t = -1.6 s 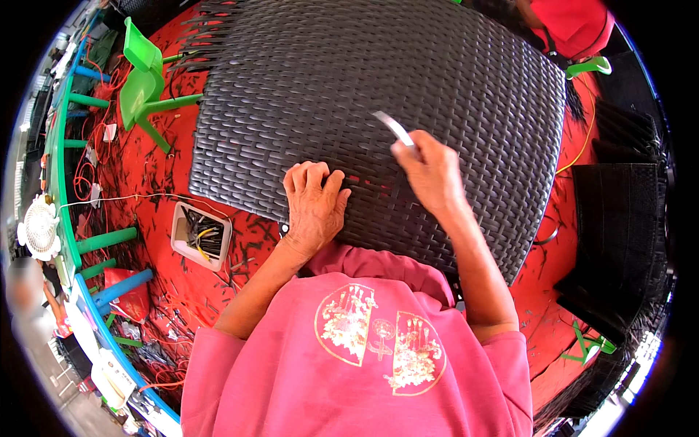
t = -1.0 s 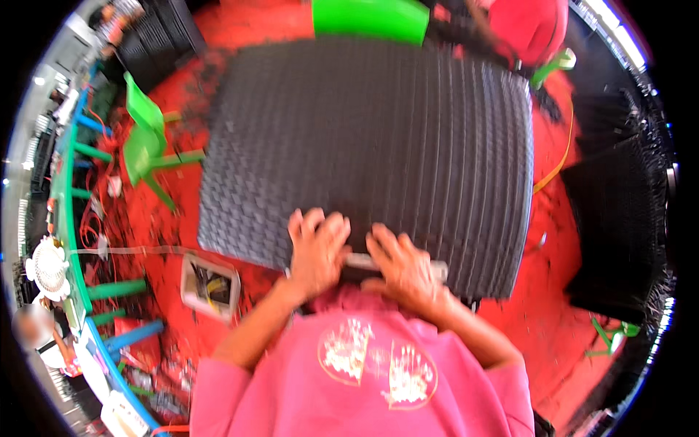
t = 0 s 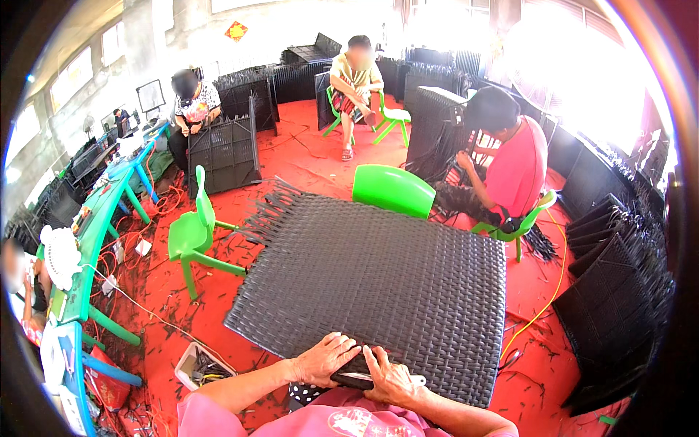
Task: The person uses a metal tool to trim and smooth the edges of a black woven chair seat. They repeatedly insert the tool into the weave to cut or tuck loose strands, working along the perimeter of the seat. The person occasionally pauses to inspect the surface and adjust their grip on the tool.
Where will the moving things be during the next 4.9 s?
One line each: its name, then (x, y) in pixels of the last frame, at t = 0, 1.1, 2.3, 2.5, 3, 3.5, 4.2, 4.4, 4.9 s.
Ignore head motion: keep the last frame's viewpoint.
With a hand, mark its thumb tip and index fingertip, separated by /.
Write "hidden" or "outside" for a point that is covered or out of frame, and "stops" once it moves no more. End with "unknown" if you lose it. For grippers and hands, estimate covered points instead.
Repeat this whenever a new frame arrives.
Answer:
curved metal weaving tool: (380, 378) (400, 394) (409, 391) (400, 394) (412, 399) (417, 396) stops
black woven chair seat panel: (374, 286) (390, 306) (387, 290) (397, 301) (401, 311) stops
left hand: (338, 383)/(360, 348) (352, 395)/(374, 351) (366, 389)/(381, 360) (360, 386)/(377, 359) (354, 385)/(383, 357) (365, 393)/(396, 362) stops
right hand: (365, 393)/(369, 347) (383, 401)/(391, 362) (382, 401)/(392, 363) (385, 400)/(390, 366) (400, 399)/(406, 368) (404, 398)/(408, 363) stops

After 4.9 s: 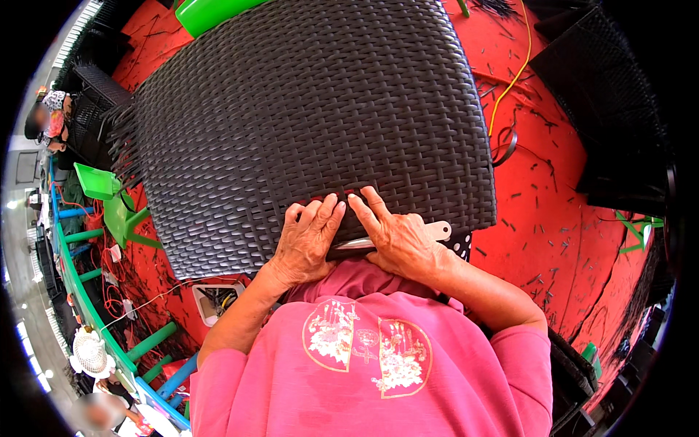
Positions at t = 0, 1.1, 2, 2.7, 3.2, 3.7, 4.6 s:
curved metal weaving tool: (390, 239) (418, 240) (417, 238) (417, 242) (422, 238) (421, 236) (454, 180)
black woven chair seat panel: (317, 131) (323, 128) (326, 131) (326, 129) (333, 131) stops
left hand: (331, 255)/(341, 204) (345, 251)/(350, 212) (371, 255)/(382, 204) (370, 258)/(372, 227) (382, 258)/(383, 212) (378, 257)/(384, 207) (409, 182)/(402, 177)
right hand: (375, 249)/(355, 196) (399, 242)/(392, 194) (395, 255)/(393, 203) (396, 255)/(394, 206) (396, 255)/(392, 199) (395, 256)/(393, 195) (437, 176)/(448, 172)

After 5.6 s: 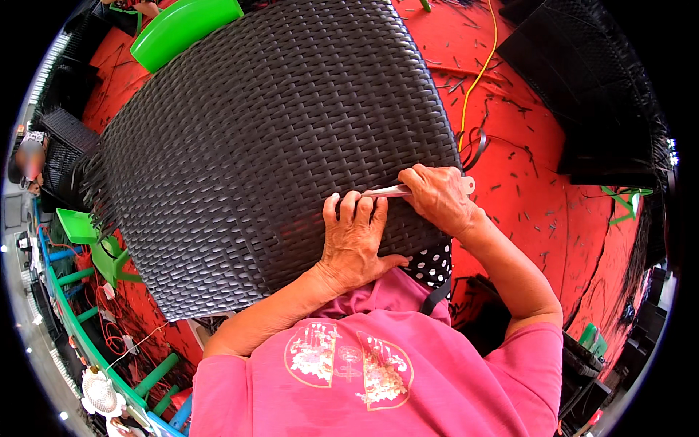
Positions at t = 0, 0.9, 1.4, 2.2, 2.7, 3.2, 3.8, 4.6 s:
curved metal weaving tool: (415, 189) (463, 138) (429, 156) (422, 178) (406, 151) (412, 149) (355, 239) (404, 268)
black woven chair seat panel: (278, 155) (290, 145) (290, 143) (292, 151) (284, 155) (272, 164) (270, 165) (270, 170)
left hand: (402, 260)/(385, 200) (397, 234)/(377, 181) (406, 223)/(391, 178) (395, 239)/(394, 197) (391, 249)/(391, 215) (403, 271)/(392, 209) (392, 253)/(393, 237) (394, 269)/(388, 255)
right hand: (402, 193)/(407, 181) (438, 149)/(446, 148) (423, 163)/(431, 155) (414, 187)/(421, 178) (390, 178)/(408, 151) (393, 130)/(379, 139) (366, 245)/(340, 220) (319, 194)/(307, 135)

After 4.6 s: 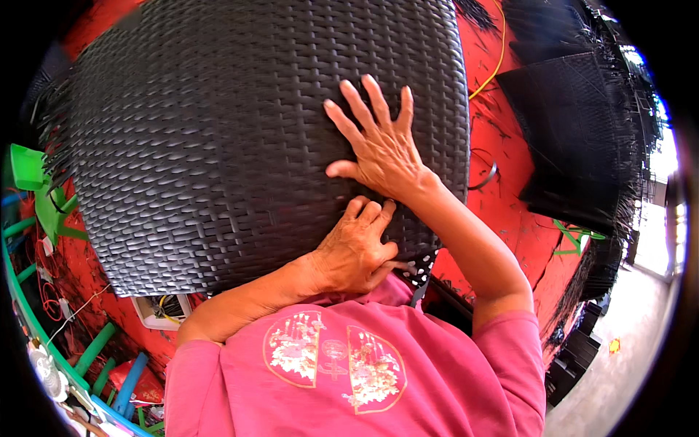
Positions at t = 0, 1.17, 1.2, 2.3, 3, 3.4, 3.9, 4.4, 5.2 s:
curved metal weaving tool: (395, 265) (397, 233) (394, 233) (401, 228) (401, 221) (390, 223) (384, 235) (390, 250) (385, 226)
black woven chair seat panel: (273, 133) (211, 103) (209, 107) (200, 127) (200, 132) (205, 129) (213, 105) (228, 115) (210, 112)
left hand: (384, 265)/(381, 250) (385, 250)/(390, 236) (385, 250)/(391, 235) (385, 253)/(405, 224) (385, 244)/(397, 221) (372, 250)/(394, 223) (371, 257)/(389, 226) (376, 267)/(385, 246) (369, 251)/(395, 214)
right hand: (324, 173)/(328, 106) (274, 157)/(272, 92) (276, 172)/(264, 109) (364, 156)/(383, 104) (348, 83)/(374, 44) (368, 66)/(397, 44) (362, 147)/(388, 102) (318, 107)/(365, 59) (362, 157)/(386, 113)

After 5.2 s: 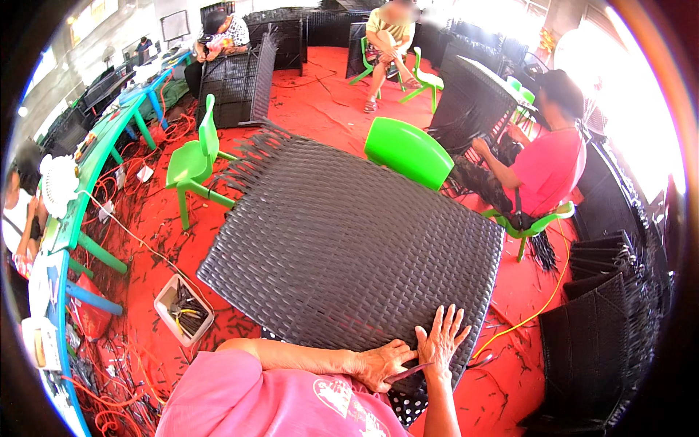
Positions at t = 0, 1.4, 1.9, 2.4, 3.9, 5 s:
curved metal weaving tool: (406, 374) (405, 377) (403, 372) (401, 368) (420, 366) (474, 388)
black woven chair seat panel: (355, 249) (367, 261) (370, 264) (392, 282) (399, 288) (408, 292)
left hand: (385, 385)/(417, 369) (387, 385)/(417, 371) (385, 383)/(422, 363) (385, 381)/(414, 362) (392, 378)/(411, 364) (433, 349)/(443, 336)
right hand: (415, 330)/(443, 309) (379, 327)/(391, 292) (382, 284)/(409, 259) (469, 353)/(470, 348) (438, 360)/(441, 354) (462, 380)/(467, 382)

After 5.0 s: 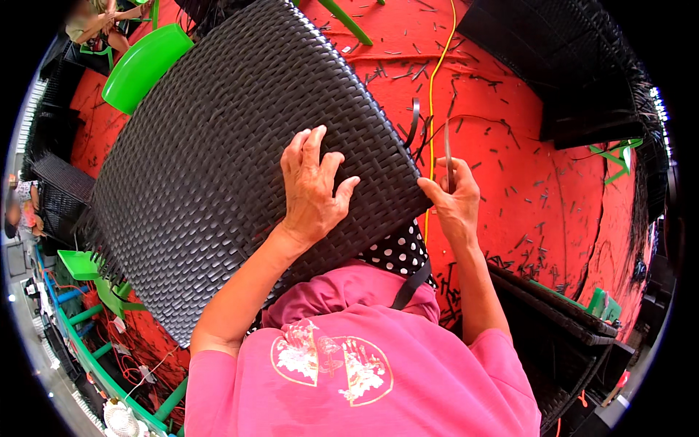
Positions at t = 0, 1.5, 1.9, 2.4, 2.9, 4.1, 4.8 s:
curved metal weaving tool: (449, 169) (415, 168) (412, 165) (415, 168) (417, 175) (416, 170) (458, 173)
black woven chair seat panel: (253, 169) (253, 160) (263, 163) (268, 159) (260, 175) (248, 184) (256, 176)
left hand: (351, 180)/(340, 161) (354, 170)/(349, 153) (357, 163)/(349, 152) (316, 127)/(310, 106) (329, 103)/(303, 68) (262, 107)/(234, 90) (336, 212)/(331, 187)
right hand: (425, 175)/(434, 169) (390, 183)/(393, 173) (388, 181)/(393, 172) (390, 180)/(394, 168) (390, 184)/(394, 178) (389, 174)/(392, 171) (444, 168)/(431, 167)

